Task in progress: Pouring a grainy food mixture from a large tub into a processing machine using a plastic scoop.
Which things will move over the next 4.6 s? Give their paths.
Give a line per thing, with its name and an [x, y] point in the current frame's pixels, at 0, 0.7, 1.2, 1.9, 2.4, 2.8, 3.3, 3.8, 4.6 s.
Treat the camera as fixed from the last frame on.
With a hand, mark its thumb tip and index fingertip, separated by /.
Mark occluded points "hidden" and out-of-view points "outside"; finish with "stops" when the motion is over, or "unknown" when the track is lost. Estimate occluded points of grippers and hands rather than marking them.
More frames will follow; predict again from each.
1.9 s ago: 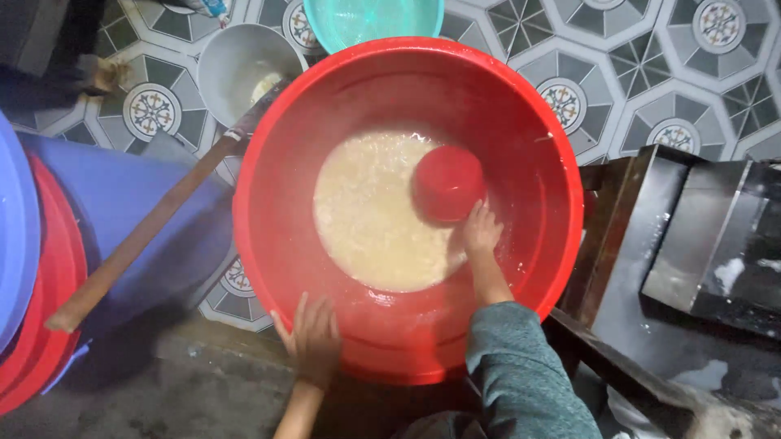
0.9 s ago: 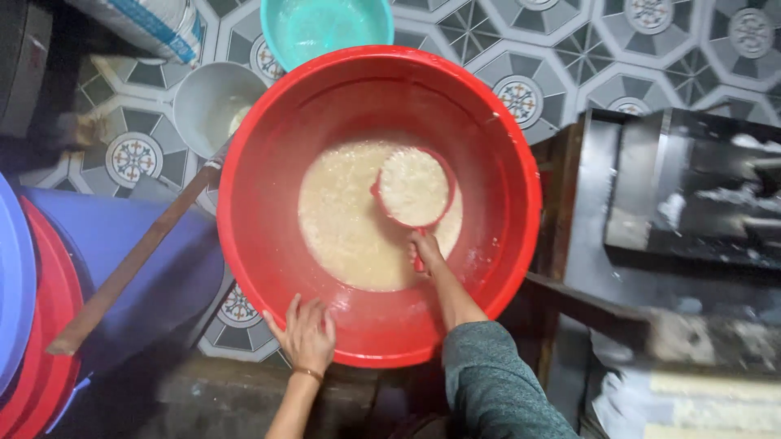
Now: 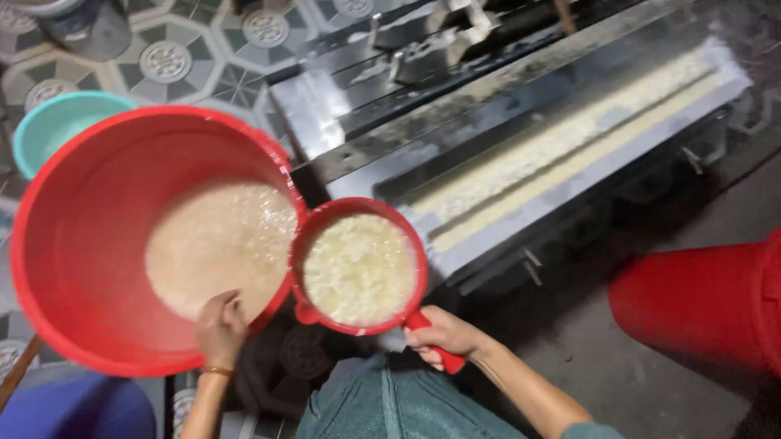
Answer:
red plastic scoop: [360, 268] [551, 166] [592, 137] [635, 118] [542, 159] [539, 154] [601, 118] [640, 100] [482, 181]
left hand: [235, 304]/[239, 294] [410, 180]/[403, 172] [403, 180]/[404, 170] [394, 193]/[394, 184] [395, 197]/[388, 195] [392, 203]/[390, 193] [389, 202]/[386, 193] [372, 207]/[369, 201] [335, 255]/[323, 227]
right hand: [403, 345]/[422, 348] [575, 229]/[588, 234] [613, 196]/[618, 197] [649, 180]/[651, 182] [575, 209]/[596, 223] [572, 206]/[589, 205] [635, 173]/[645, 163] [657, 143]/[667, 146] [528, 232]/[537, 220]

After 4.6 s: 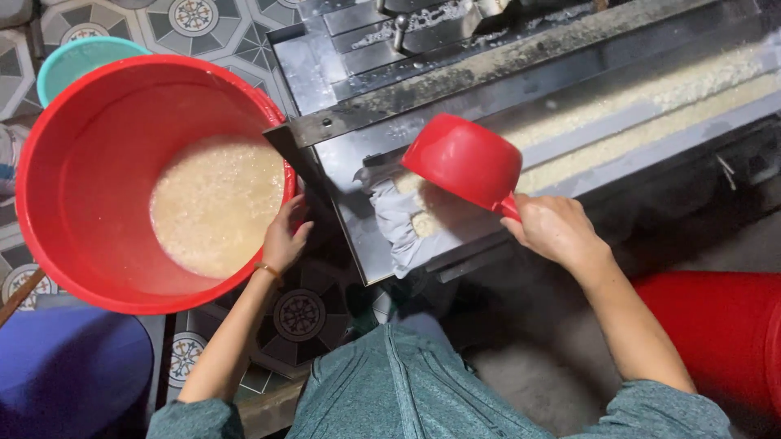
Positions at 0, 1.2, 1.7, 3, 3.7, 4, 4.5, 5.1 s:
red plastic scoop: [464, 163] [198, 221] [199, 242] [339, 241] [546, 194] [560, 178] [604, 136] [678, 104]
left hand: [311, 224]/[302, 194] [110, 263]/[107, 250] [100, 257]/[102, 250] [242, 220]/[250, 213] [406, 154]/[410, 146] [402, 168]/[401, 159] [395, 160]/[400, 152] [400, 152]/[396, 151]
right hand: [503, 224]/[518, 213] [224, 246]/[237, 239] [213, 254]/[231, 253] [371, 322]/[387, 328] [530, 266]/[534, 274] [550, 250]/[555, 258] [619, 205]/[626, 209] [683, 171]/[686, 175]

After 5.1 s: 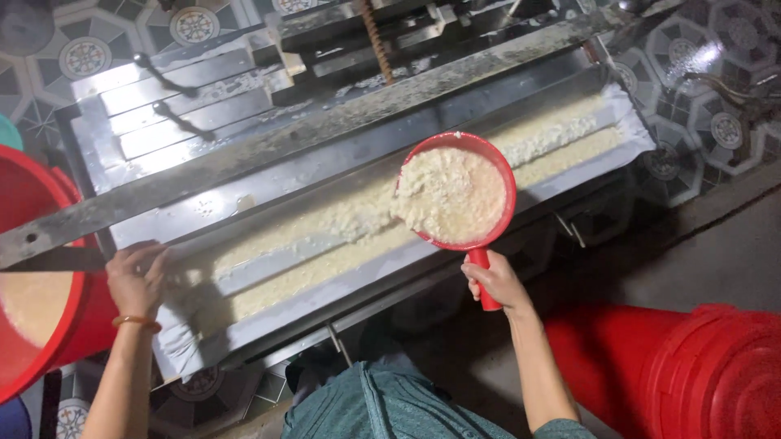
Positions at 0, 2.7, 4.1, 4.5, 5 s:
red plastic scoop: [456, 193] [450, 207] [330, 232] [299, 243] [311, 227]
right hand: [462, 265]/[467, 268] [461, 294]/[466, 299] [353, 305]/[360, 305] [330, 314]/[339, 321] [344, 295]/[357, 286]

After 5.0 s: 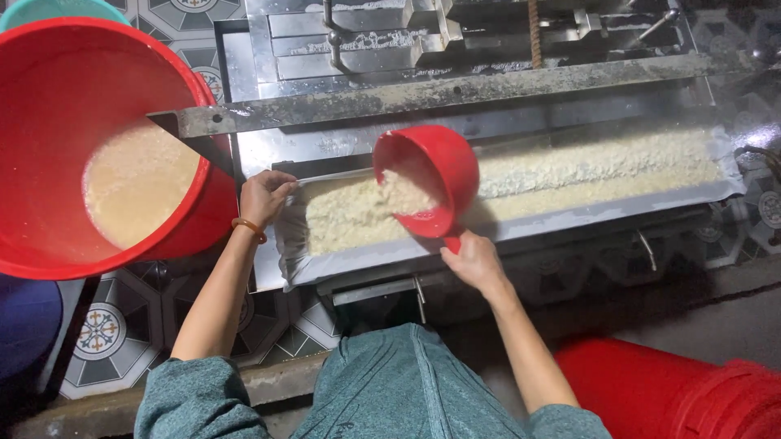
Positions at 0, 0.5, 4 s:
red plastic scoop: [427, 182] [448, 185] [310, 60]
left hand: [292, 184]/[295, 177] [292, 190]/[296, 183] [247, 255]/[247, 260]
right hand: [444, 250]/[454, 246] [484, 256]/[494, 252] [730, 190]/[718, 183]

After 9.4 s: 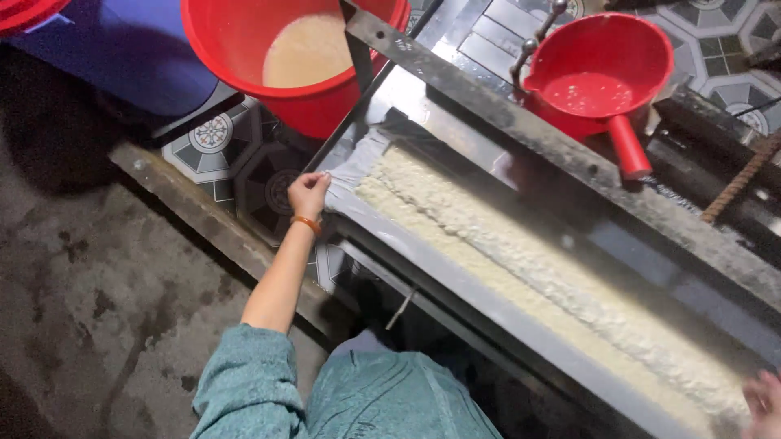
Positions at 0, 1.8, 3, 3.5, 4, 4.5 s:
red plastic scoop: [600, 76] [418, 103] [337, 40] [328, 34] outside [252, 62]
left hand: [329, 174]/[325, 174] [103, 99]/[104, 93] unknown
right hand: [772, 377]/[765, 370] [419, 75]/[434, 59] [347, 54]/[346, 33] [332, 48]/[332, 49] [269, 8]/[272, 16] [213, 79]/[199, 86]

